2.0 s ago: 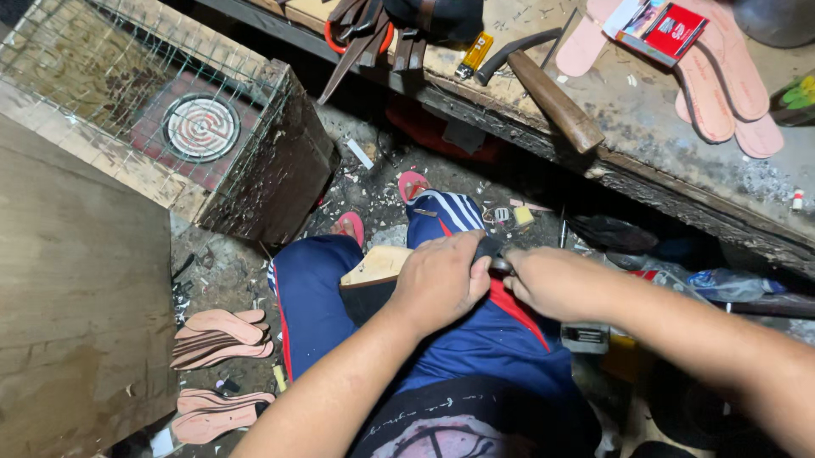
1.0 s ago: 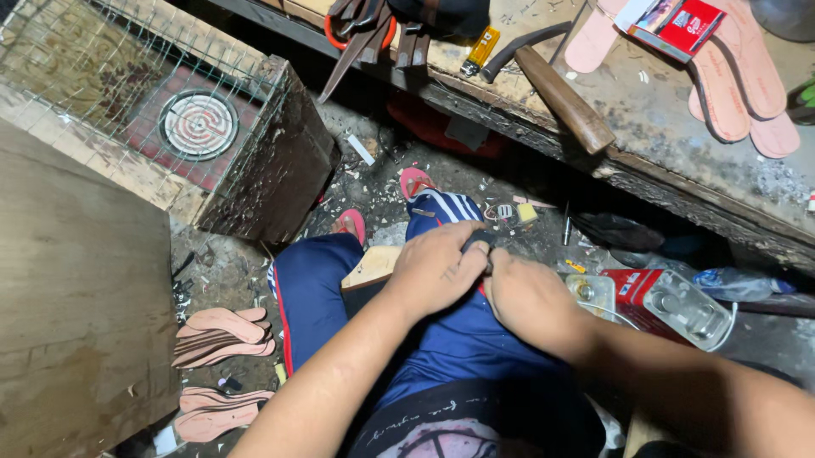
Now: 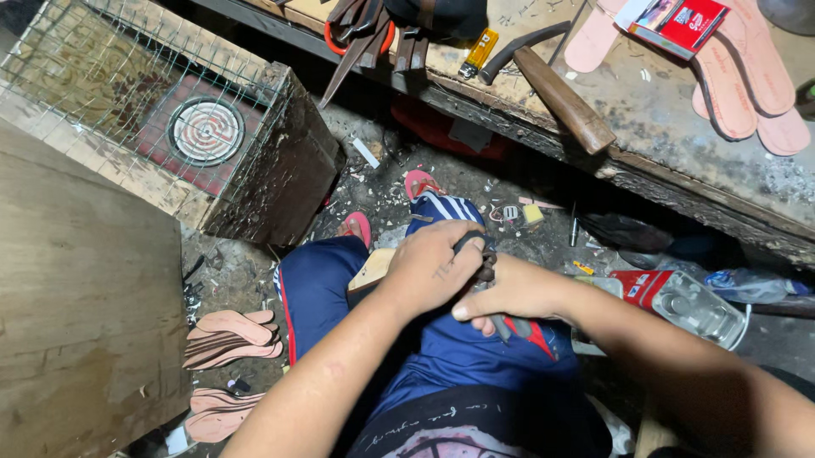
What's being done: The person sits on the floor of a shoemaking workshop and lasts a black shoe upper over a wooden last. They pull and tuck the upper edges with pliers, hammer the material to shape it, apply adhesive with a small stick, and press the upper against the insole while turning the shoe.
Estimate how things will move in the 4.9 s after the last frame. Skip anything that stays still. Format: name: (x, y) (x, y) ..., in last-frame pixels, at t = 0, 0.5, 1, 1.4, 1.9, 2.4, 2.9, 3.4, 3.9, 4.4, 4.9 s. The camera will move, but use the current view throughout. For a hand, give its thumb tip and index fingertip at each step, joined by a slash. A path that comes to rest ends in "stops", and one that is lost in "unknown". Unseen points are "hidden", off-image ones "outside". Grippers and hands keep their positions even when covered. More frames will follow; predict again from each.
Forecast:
black shoe on wooden last: (382, 270) (466, 235) (423, 286) (418, 280) (419, 283) (418, 289) (401, 285) (316, 245) (304, 266) (362, 306) (355, 337)
gray-handled pliers: (488, 280) (661, 110) (664, 132) (664, 132) (664, 132) (664, 132) (664, 132) (660, 124) (655, 118) (471, 345) (450, 376)
wooden-handled cobbler hammer: (555, 92) (555, 92) (541, 77) (496, 191) (462, 206) (445, 243) (516, 129) (525, 94) (536, 113) stops
left hand: (477, 244)/(478, 232) (472, 241)/(471, 225) (429, 201)/(444, 188) (387, 167)/(442, 191) (382, 169)/(442, 188) (358, 155)/(445, 189) (403, 214)/(402, 194) (340, 241)/(323, 207) (316, 258)/(296, 227) (399, 328)/(383, 277) (391, 354)/(370, 309)
right hand: (458, 313)/(462, 313) (637, 122)/(669, 90) (542, 134)/(575, 80) (513, 266)/(516, 247) (490, 257)/(504, 224) (478, 274)/(501, 249) (543, 178)/(570, 150) (575, 101)/(597, 75) (625, 150)/(674, 86) (477, 367)/(433, 312) (461, 380)/(403, 349)

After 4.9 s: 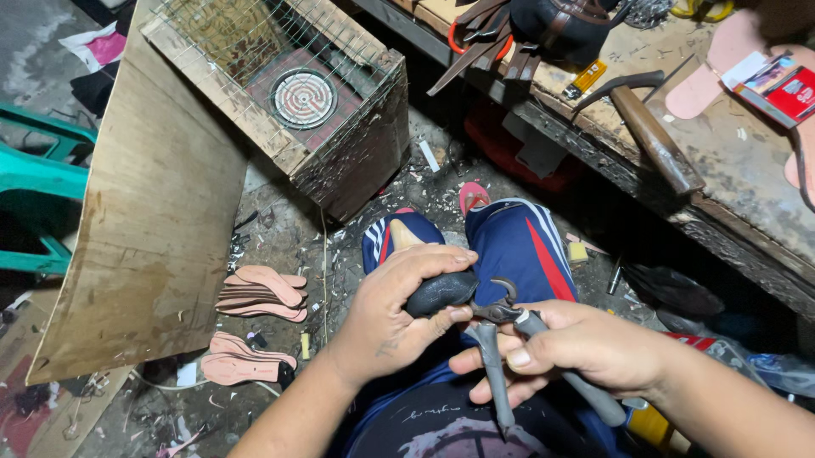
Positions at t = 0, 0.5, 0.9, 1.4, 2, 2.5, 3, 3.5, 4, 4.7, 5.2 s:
black shoe on wooden last: (436, 288) (429, 316) (427, 233) (447, 250) (463, 277) (434, 254) (445, 215) (471, 215) (414, 218) (460, 224) (473, 230)
gray-handled pliers: (516, 343) (514, 365) (469, 251) (498, 274) (541, 297) (558, 320) (476, 235) (507, 232) (518, 212) (486, 250) (509, 262)
left hand: (462, 313)/(458, 265) (442, 353)/(456, 309) (454, 232)/(432, 195) (449, 262)/(451, 217) (463, 295)/(479, 250) (476, 318)/(505, 277) (434, 233)/(437, 186) (467, 235)/(469, 185) (486, 232)/(491, 178) (456, 226)/(463, 196) (473, 244)/(476, 211)
right hand: (520, 354)/(459, 322) (527, 383)/(474, 377) (451, 261)/(460, 239) (501, 308)/(475, 286) (532, 313)/(507, 313) (549, 353)/(550, 357) (451, 239)/(461, 219) (496, 261)/(498, 215) (530, 252)/(548, 234) (501, 301)/(509, 257) (496, 293)/(496, 259)

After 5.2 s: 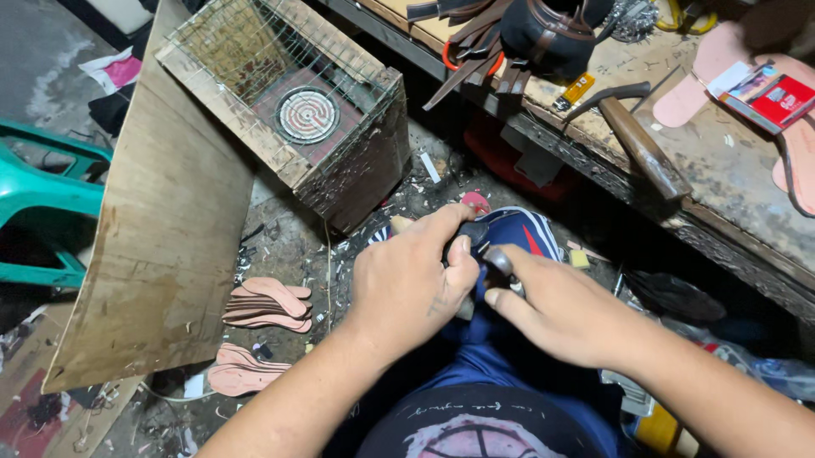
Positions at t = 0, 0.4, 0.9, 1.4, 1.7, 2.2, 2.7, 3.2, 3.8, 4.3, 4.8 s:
black shoe on wooden last: (465, 237) (467, 228) (449, 235) (460, 245) (434, 211) (449, 239) (438, 224) (425, 242) (413, 233) (433, 253) (435, 256)
gray-handled pliers: (499, 267) (490, 253) (472, 287) (494, 271) (457, 242) (475, 281) (459, 250) (465, 274) (458, 254) (437, 276) (458, 294)
left hand: (464, 250)/(467, 218) (463, 241)/(464, 211) (447, 236)/(452, 212) (462, 259)/(455, 226) (436, 220)/(434, 200) (452, 245)/(444, 221) (438, 229)/(436, 208) (431, 245)/(425, 228) (418, 232)/(406, 216) (410, 262)/(413, 237) (421, 270)/(416, 246)
right hand: (490, 297)/(490, 265) (480, 273)/(495, 257) (467, 322)/(467, 306) (495, 307)/(505, 285) (443, 258)/(459, 248) (474, 306)/(463, 265) (442, 258)/(457, 241) (463, 304)/(445, 291) (449, 273)/(460, 264) (443, 320)/(458, 294) (458, 320)/(453, 310)

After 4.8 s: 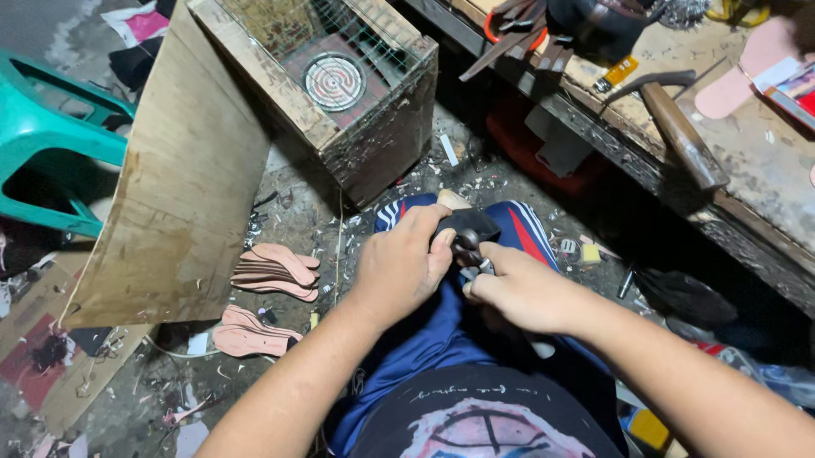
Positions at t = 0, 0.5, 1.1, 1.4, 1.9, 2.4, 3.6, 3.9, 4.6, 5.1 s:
gray-handled pliers: (479, 267) (458, 255) (456, 250) (455, 280) (449, 250) (452, 264) (454, 260) (450, 267) (471, 303) (466, 302)
left hand: (449, 237)/(445, 213) (436, 226)/(433, 209) (442, 234)/(435, 211) (430, 231)/(424, 212) (430, 229)/(423, 213) (432, 241)/(430, 229) (436, 235)/(439, 218) (439, 242)/(440, 221) (442, 244)/(438, 226) (445, 243)/(434, 232)
right hand: (477, 292)/(471, 284) (459, 281)/(454, 247) (457, 269)/(462, 251) (445, 288)/(429, 266) (447, 263)/(451, 244) (456, 304)/(469, 283) (450, 270)/(451, 256) (452, 299)/(468, 274) (449, 290)/(444, 296) (449, 290)/(437, 288)

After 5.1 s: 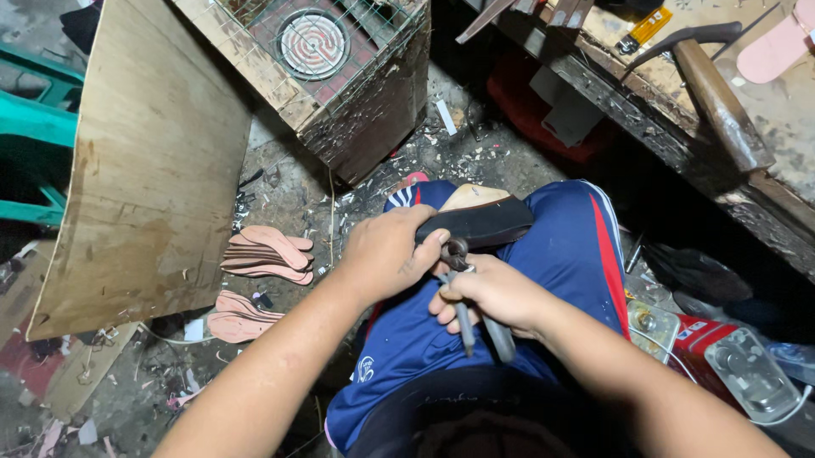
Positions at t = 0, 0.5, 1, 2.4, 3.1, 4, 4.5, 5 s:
black shoe on wooden last: (471, 221) (474, 221) (451, 235) (494, 260) (497, 260) (441, 197) (452, 209) (398, 216)
gray-handled pliers: (466, 299) (458, 279) (763, 136) outside stops
wooden-handled cobbler hammer: (716, 97) (716, 97) (716, 97) (575, 232) (588, 176) (628, 186) (651, 203) (513, 200)
left hand: (443, 238)/(430, 224) (458, 240)/(424, 231) (444, 230)/(429, 197) (510, 144)/(531, 178) (513, 128)/(542, 170) (455, 199)/(457, 155) (466, 230)/(469, 180) (390, 219)/(387, 178)
right hand: (447, 286)/(435, 283) (444, 298)/(444, 299) (749, 156)/(805, 111) (588, 281)/(596, 283) (585, 226)/(608, 230) (607, 242)/(638, 159) (598, 268)/(607, 195) (509, 240)/(517, 181)

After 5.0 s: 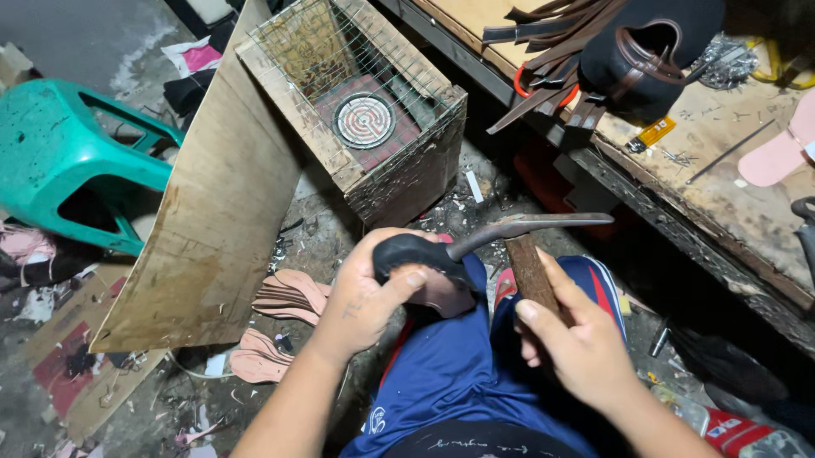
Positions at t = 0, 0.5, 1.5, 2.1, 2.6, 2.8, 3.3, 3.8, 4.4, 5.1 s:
black shoe on wooden last: (427, 274) (398, 254) (528, 332) (517, 328) (533, 330) (530, 331) (506, 325) (496, 321) (516, 327) (314, 225)
wooden-handled cobbler hammer: (530, 270) (711, 182) (730, 204) (730, 204) (730, 204) (730, 204) (718, 186) outside outside hidden
left hand: (420, 276)/(420, 241) (364, 224)/(341, 192) (501, 371)/(494, 321) (507, 267)/(513, 256) (538, 257)/(536, 257) (546, 257)/(545, 246) (517, 252)/(528, 240) (492, 243)/(510, 240) (484, 292)/(525, 305) (351, 241)/(297, 225)
right hand: (525, 306)/(536, 252) (705, 207)/(727, 174) (559, 281)/(566, 256) (551, 272)/(547, 254) (577, 251)/(578, 254) (573, 249)/(574, 254) (704, 209)/(738, 179) (796, 227)/outside (705, 136)/(749, 146) (697, 158)/(725, 134)

